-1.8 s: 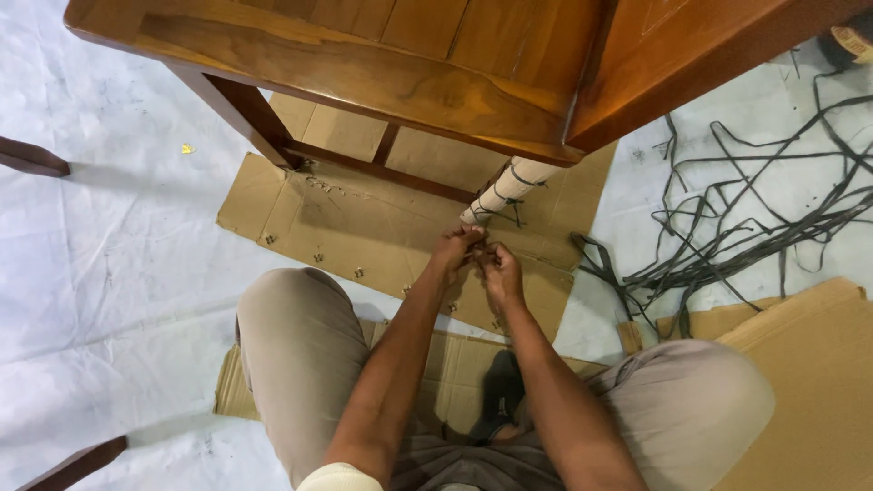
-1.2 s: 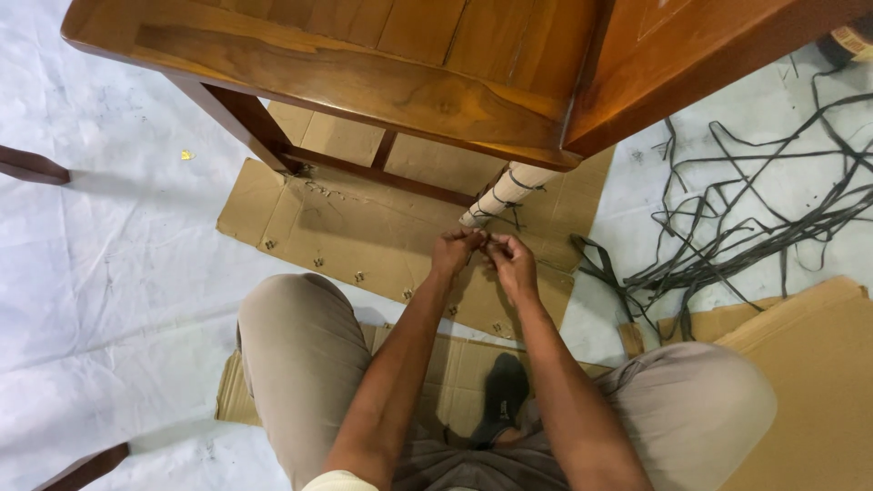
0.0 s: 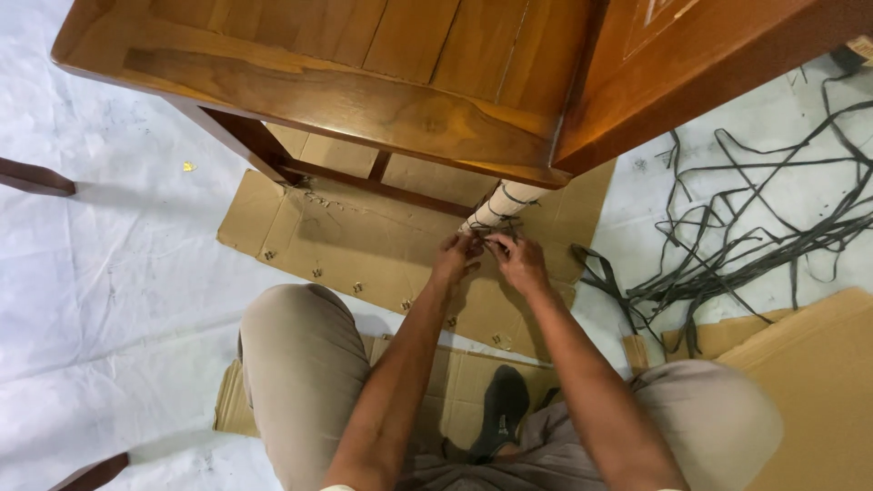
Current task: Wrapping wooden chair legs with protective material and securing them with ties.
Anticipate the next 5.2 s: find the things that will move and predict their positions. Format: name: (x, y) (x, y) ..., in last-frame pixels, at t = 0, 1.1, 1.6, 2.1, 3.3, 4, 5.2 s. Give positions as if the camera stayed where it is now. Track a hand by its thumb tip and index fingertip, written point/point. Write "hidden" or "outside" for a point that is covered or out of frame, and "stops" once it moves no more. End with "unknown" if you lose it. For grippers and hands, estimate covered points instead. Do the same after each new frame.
right hand: (489, 244)/(489, 238) (488, 252)/(483, 241) (497, 231)/(505, 229) (503, 231)/(509, 227) (491, 239)/(488, 233) (483, 238)/(483, 229) (483, 232)/(484, 226)

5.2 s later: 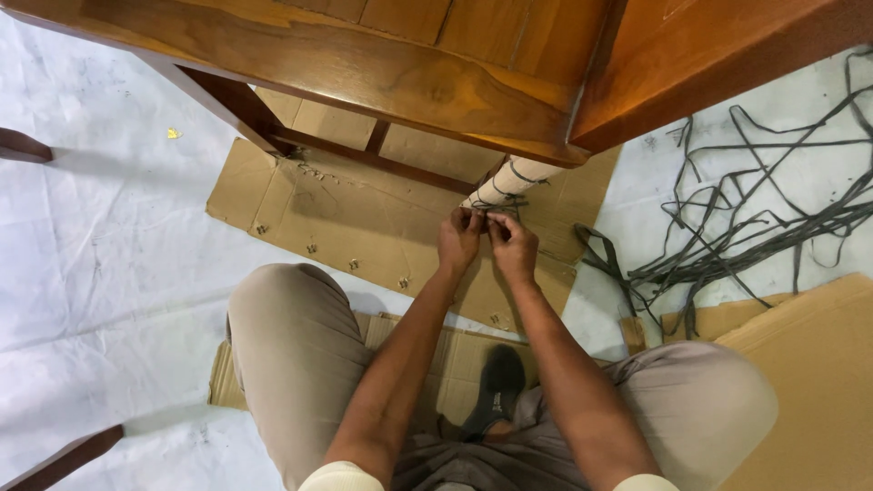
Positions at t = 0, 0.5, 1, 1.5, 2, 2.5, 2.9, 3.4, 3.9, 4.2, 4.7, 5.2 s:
black tie strip: (487, 211) (487, 211) (487, 212) (493, 211) (503, 202) stops
black tie strip: hidden hidden hidden hidden hidden hidden hidden hidden (657, 249) (629, 244) (522, 221) (517, 235)
left hand: (478, 211)/(476, 215) (474, 219)/(474, 210) (475, 218)/(475, 213) (470, 213)/(467, 215) (476, 232)/(473, 225) (505, 273)/(499, 265) (520, 291)/(515, 282) (516, 308)/(519, 295) (514, 308)/(513, 297) (514, 304)/(512, 290) (499, 245)/(507, 248) (508, 264)/(510, 262)
right hand: (491, 221)/(491, 214) (487, 222)/(486, 217) (490, 224)/(492, 219) (510, 213)/(519, 214) (526, 237)/(533, 228) (549, 268)/(556, 261) (582, 274)/(597, 267) (623, 250)/(644, 243) (626, 257)/(638, 253) (598, 253)/(616, 243) (498, 283)/(495, 278) (518, 250)/(506, 252)

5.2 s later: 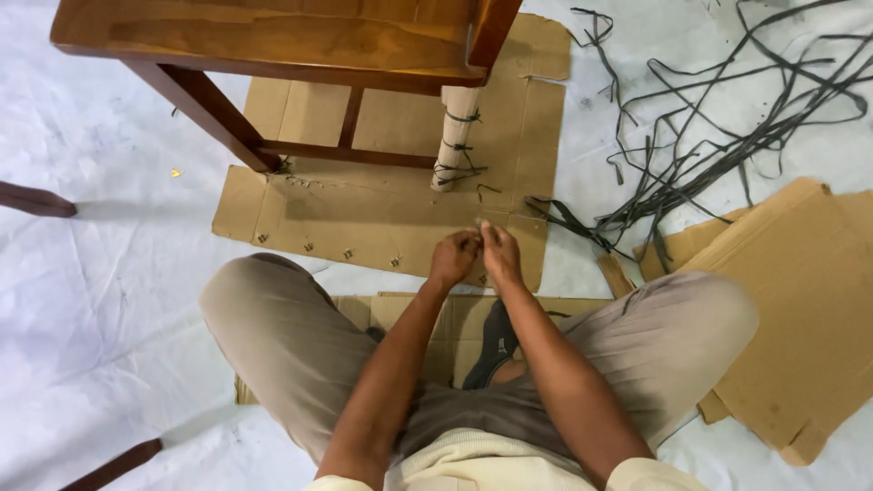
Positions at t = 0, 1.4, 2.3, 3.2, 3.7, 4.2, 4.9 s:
black tie strip: (480, 211) (496, 237) (494, 228) (464, 209) (464, 210) (462, 226) (460, 223)
left hand: (476, 238)/(479, 238) (432, 211)/(428, 198) (432, 214)/(432, 190) (449, 215)/(448, 200) (454, 213)/(453, 210) (456, 220)/(452, 219) (462, 224)/(460, 228)
right hand: (483, 224)/(474, 229) (491, 192)/(496, 197) (544, 194)/(548, 196) (484, 207)/(485, 203) (480, 216)/(478, 212) (471, 231)/(467, 229) (464, 238)/(464, 235)

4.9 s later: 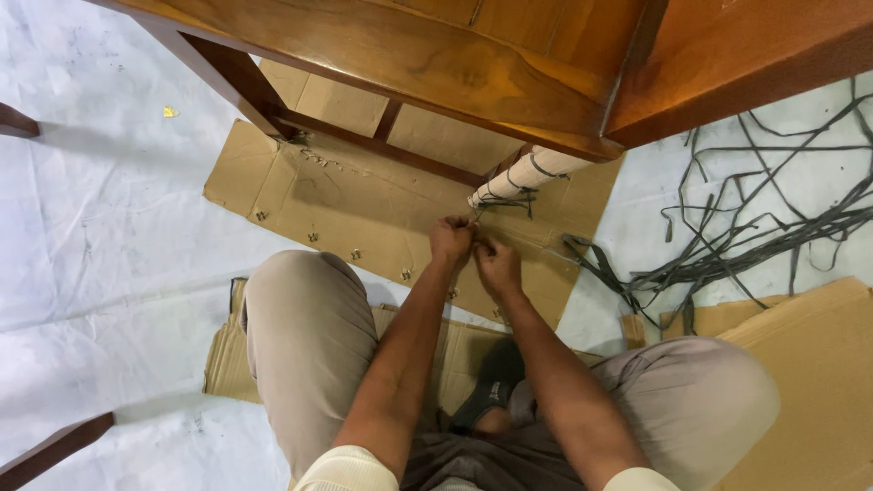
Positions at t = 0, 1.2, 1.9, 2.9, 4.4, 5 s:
right hand: (478, 243)/(478, 239) (485, 227)/(483, 221) (482, 222)/(484, 223) (508, 214)/(514, 211) (489, 225)/(486, 218) (485, 225)/(481, 219)

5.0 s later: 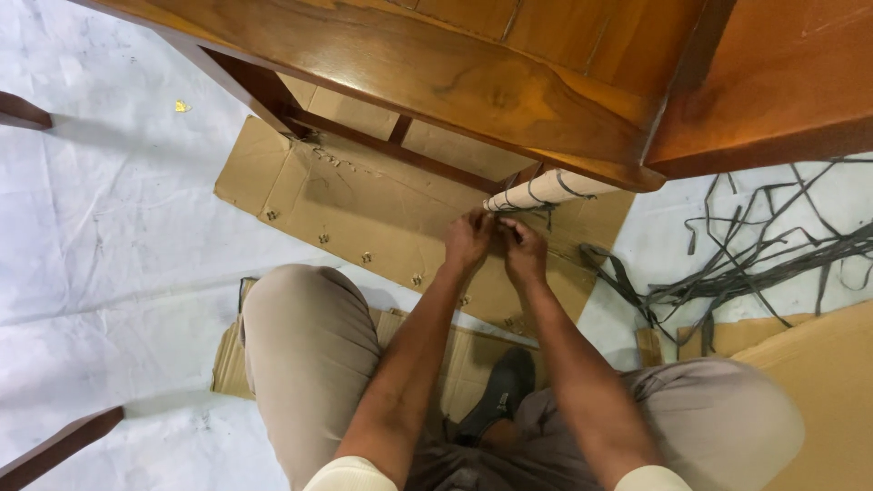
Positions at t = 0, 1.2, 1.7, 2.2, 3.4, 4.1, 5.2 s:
black tie strip: (495, 215) (495, 213) (494, 212) (492, 214) (495, 214) (494, 212) (590, 399)
left hand: (491, 214)/(487, 215) (492, 216)/(489, 216) (489, 222)/(491, 213) (487, 218)/(486, 217) (483, 222)/(481, 217) (476, 223)/(476, 211) (200, 48)/(165, 29)
right hand: (501, 226)/(498, 220) (501, 222)/(498, 217) (497, 225)/(497, 219) (495, 226)/(494, 220) (513, 218)/(516, 219) (528, 236)/(534, 240) outside

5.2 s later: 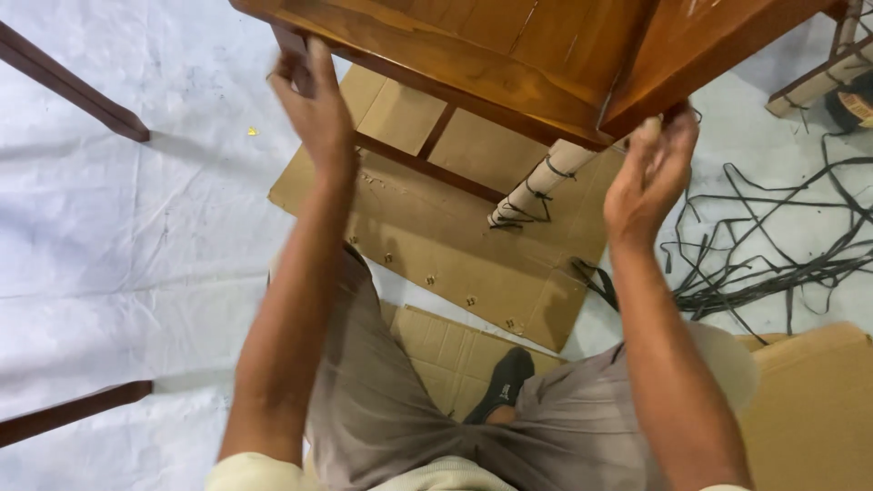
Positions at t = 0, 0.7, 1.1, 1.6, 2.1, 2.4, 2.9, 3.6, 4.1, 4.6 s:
wooden chair: (525, 61) (493, 55) (482, 52) (485, 57) (461, 51) stops
narrow cardboard strip: (619, 353) (619, 353) (619, 353) (619, 353) (619, 353) (619, 353) (619, 353) (619, 353) (637, 388) (601, 332)
left hand: (318, 47)/(294, 44) outside (303, 30)/(316, 45) (326, 83)/(317, 56) (516, 227)/(526, 188) (515, 284)/(525, 263) (492, 284)/(501, 273) (522, 301)/(533, 283) (539, 314)/(551, 294) (531, 297)/(541, 278)
right hand: (663, 124)/(671, 104) (634, 81)/(645, 68) (646, 59)/(659, 44) (648, 59)/(667, 35) (573, 176)/(578, 165) (509, 263)/(507, 244) (486, 279)/(496, 266) (535, 312)/(544, 313) (593, 328)/(608, 330) (578, 294)/(582, 297)

